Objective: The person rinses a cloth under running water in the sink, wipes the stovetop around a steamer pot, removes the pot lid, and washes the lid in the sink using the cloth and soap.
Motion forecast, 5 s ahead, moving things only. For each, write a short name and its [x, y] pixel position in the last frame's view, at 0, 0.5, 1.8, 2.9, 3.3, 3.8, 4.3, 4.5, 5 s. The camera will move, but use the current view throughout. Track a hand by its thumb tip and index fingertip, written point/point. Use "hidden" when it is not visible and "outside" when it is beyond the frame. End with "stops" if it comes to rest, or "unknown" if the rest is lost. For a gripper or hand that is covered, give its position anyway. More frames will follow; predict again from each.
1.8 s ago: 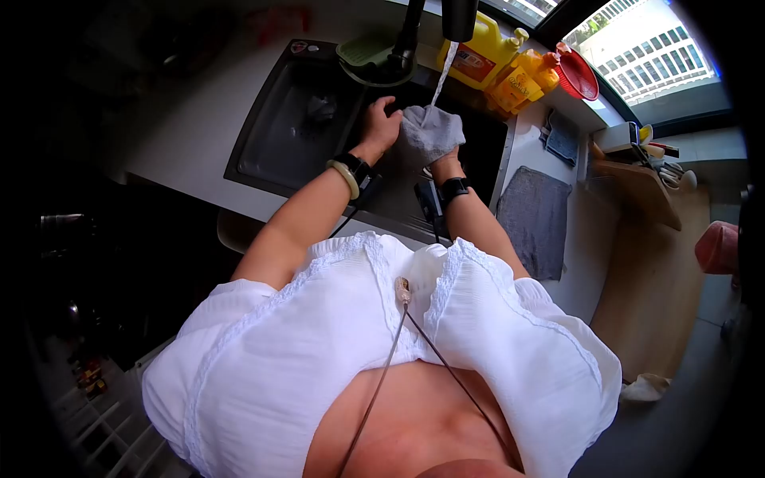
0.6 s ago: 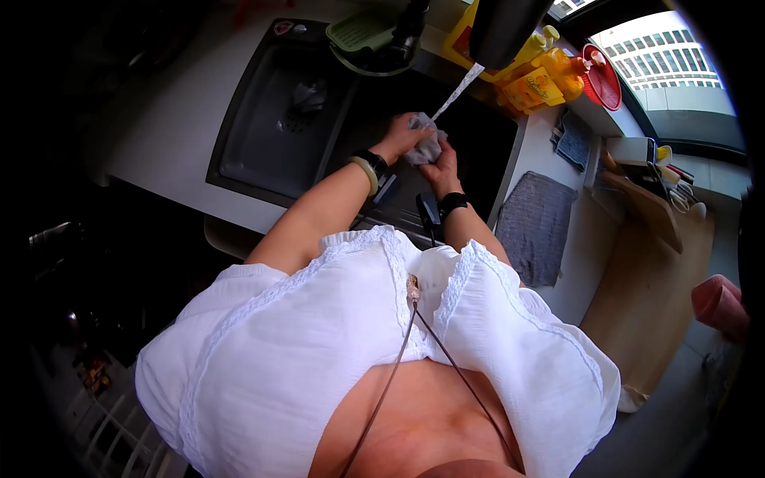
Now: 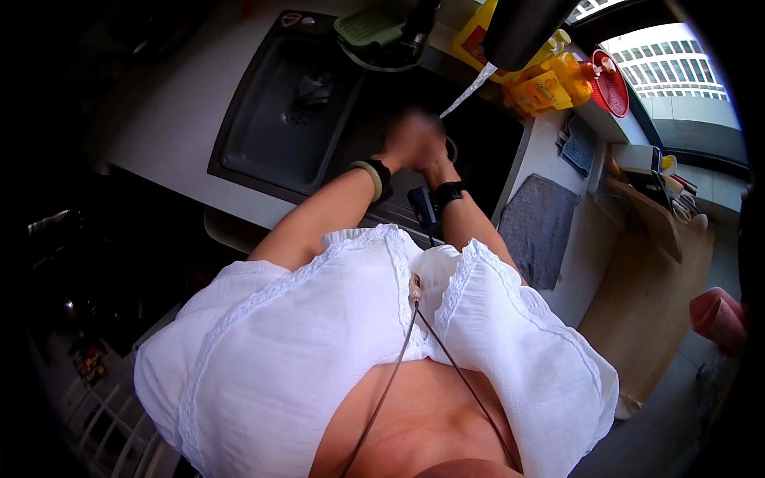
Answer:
light grey cloth: [421, 134] [414, 146] [421, 171] [420, 177] [420, 177] [418, 172] [417, 163] stops
left hand: [434, 141]/[430, 137] [418, 114]/[409, 107] [417, 176]/[410, 147] [409, 179]/[409, 159] [407, 179]/[408, 157] [408, 116]/[404, 103] [420, 54]/[420, 52] [418, 48]/[417, 49] [413, 40]/[414, 46]
right hand: [427, 128]/[417, 117] [420, 134]/[411, 133] [435, 158]/[423, 154] [438, 168]/[426, 164] [438, 169]/[426, 164] [436, 166]/[426, 161] [438, 158]/[426, 153] [434, 159]/[424, 153] [432, 154]/[422, 151]

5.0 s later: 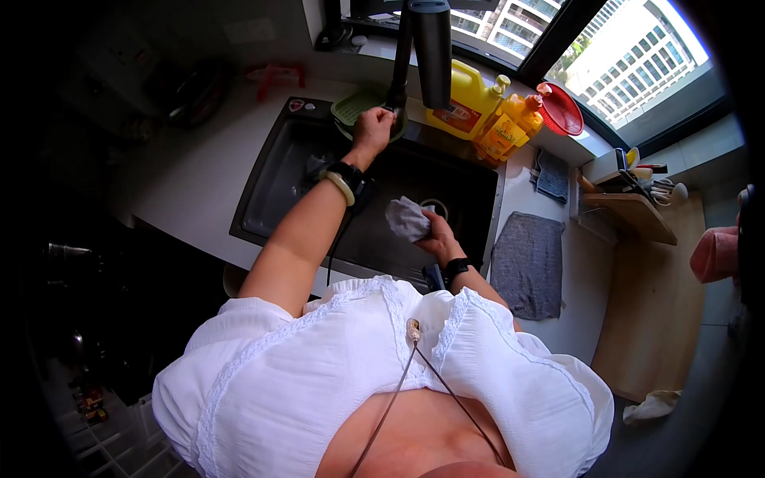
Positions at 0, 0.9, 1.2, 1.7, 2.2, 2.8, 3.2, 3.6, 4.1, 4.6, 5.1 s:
light grey cloth: [406, 219] [403, 212] [403, 213] [402, 211] [403, 208] [412, 203] [416, 189] [415, 186] [407, 198] [409, 192] [409, 192]
left hand: [392, 113]/[393, 118] [393, 101]/[391, 118] [393, 101]/[389, 118] [391, 110]/[389, 122] [388, 112]/[387, 128] [409, 185]/[406, 180] [424, 187]/[417, 173] [415, 185]/[410, 173] [406, 181]/[411, 184] [419, 175]/[404, 154] [427, 178]/[418, 179]
right hand: [422, 209]/[414, 208] [418, 203]/[409, 202] [417, 203]/[407, 202] [416, 202]/[406, 201] [419, 198]/[409, 197] [421, 191]/[411, 190] [418, 188]/[404, 182] [417, 182]/[403, 179] [419, 181]/[412, 180] [421, 176]/[409, 176] [413, 179]/[404, 182]

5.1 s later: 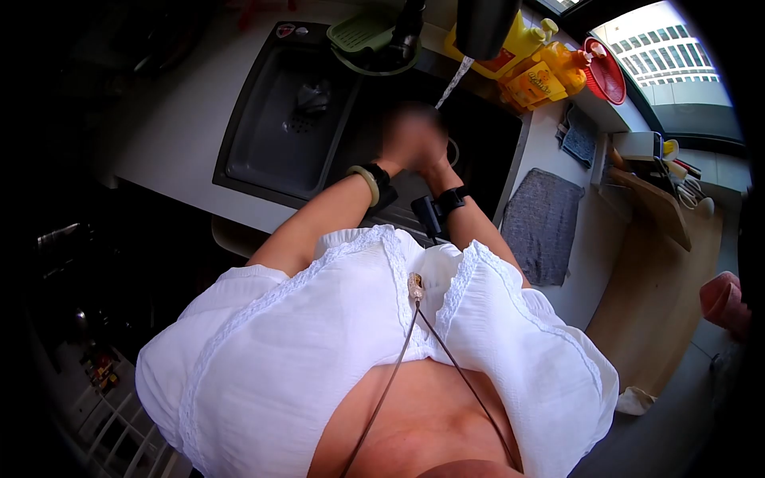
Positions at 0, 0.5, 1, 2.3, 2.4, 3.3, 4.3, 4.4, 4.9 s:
light grey cloth: [418, 135] [417, 134] [426, 133] [422, 136] [423, 137] [415, 149] [417, 158] stops
left hand: [443, 126]/[431, 124] [422, 139]/[414, 126] [418, 131]/[417, 118] [422, 106]/[426, 111] [428, 114]/[421, 104] [428, 133]/[422, 127] [414, 125]/[402, 117] [418, 136]/[400, 123] [421, 141]/[399, 135]
right hand: [424, 119]/[412, 120] [429, 125]/[415, 127] [443, 125]/[422, 118] [442, 124]/[427, 118] [439, 121]/[424, 116] [419, 127]/[411, 125] [432, 137]/[413, 137] stops

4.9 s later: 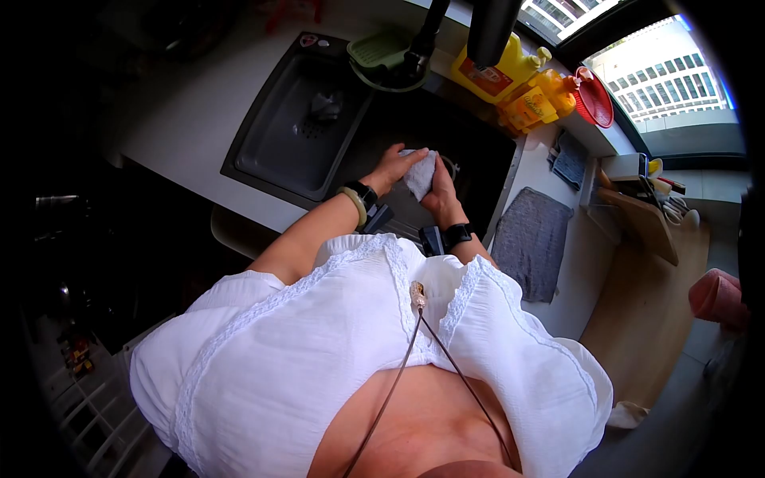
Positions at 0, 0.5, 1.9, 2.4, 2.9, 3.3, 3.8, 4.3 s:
light grey cloth: [420, 173] [421, 175] [422, 174] [423, 175] [422, 170] [429, 169] [427, 173] [431, 160]
left hand: [425, 152]/[403, 148] [428, 154]/[411, 150] [427, 154]/[424, 158] [429, 154]/[429, 161] [426, 150]/[423, 150] [434, 153]/[429, 154] [442, 165]/[439, 159] [433, 161]/[433, 161]
right hand: [436, 153]/[416, 152] [438, 153]/[417, 152] [437, 153]/[417, 153] [439, 152]/[418, 153] [442, 154]/[421, 154] [420, 174]/[418, 163] [413, 179]/[414, 176] [406, 177]/[409, 169]

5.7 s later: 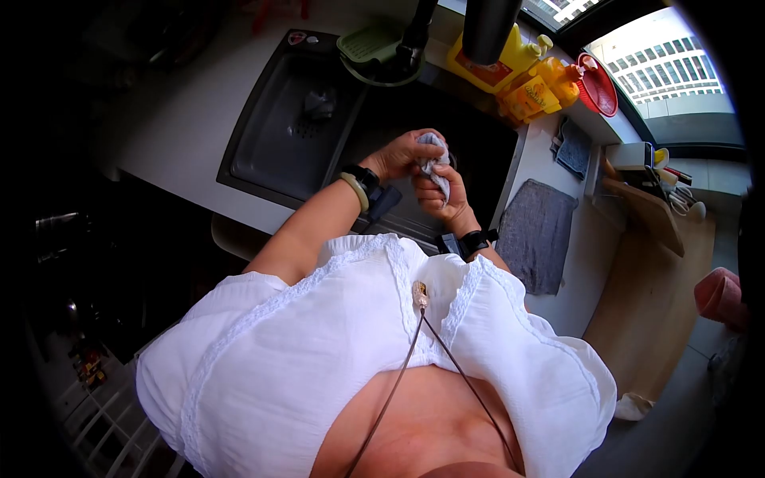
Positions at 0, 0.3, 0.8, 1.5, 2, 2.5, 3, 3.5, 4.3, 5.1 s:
light grey cloth: [435, 161] [433, 158] [429, 169] hidden hidden hidden [425, 152] [428, 161] [438, 197] [388, 272]
left hand: [441, 150]/[449, 143] [438, 166]/[435, 164] [428, 170]/[429, 167] [428, 161]/[423, 166] [420, 170]/[418, 172] [418, 170]/[415, 172] [419, 146]/[417, 144] [404, 139]/[417, 136] [446, 201]/[450, 187] [380, 348]/[383, 243]
right hand: [436, 167]/[426, 170] [404, 183]/[410, 181] [401, 180]/[406, 173] [393, 185]/[398, 178] [392, 188]/[398, 184] [393, 188]/[397, 183] [415, 172]/[428, 154] [441, 178]/[442, 156] [467, 196]/[440, 185] [421, 246]/[390, 233]

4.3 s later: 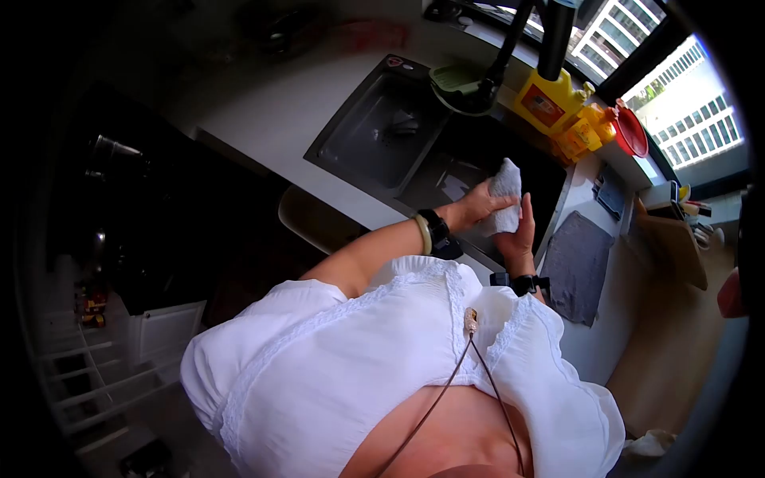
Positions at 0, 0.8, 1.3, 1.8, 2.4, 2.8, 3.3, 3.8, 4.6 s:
light grey cloth: [504, 197] [466, 235] [225, 261] [179, 238] [148, 143] [171, 120] [164, 108] [142, 120] [167, 135]
left hand: [512, 197]/[514, 191] [459, 286]/[468, 206] [222, 276]/[197, 248] [161, 242]/[161, 234] [136, 149]/[127, 142] [178, 138]/[171, 129] [173, 115]/[163, 117] [164, 108]/[152, 115] [171, 157]/[164, 144]
right hand: [527, 200]/[506, 190] [493, 221]/[468, 210] [232, 238]/[224, 228] [191, 200]/[189, 198] [159, 110]/[160, 116] [175, 128]/[178, 114] [166, 120]/[167, 112] [147, 133]/[142, 134] [166, 140]/[166, 128]

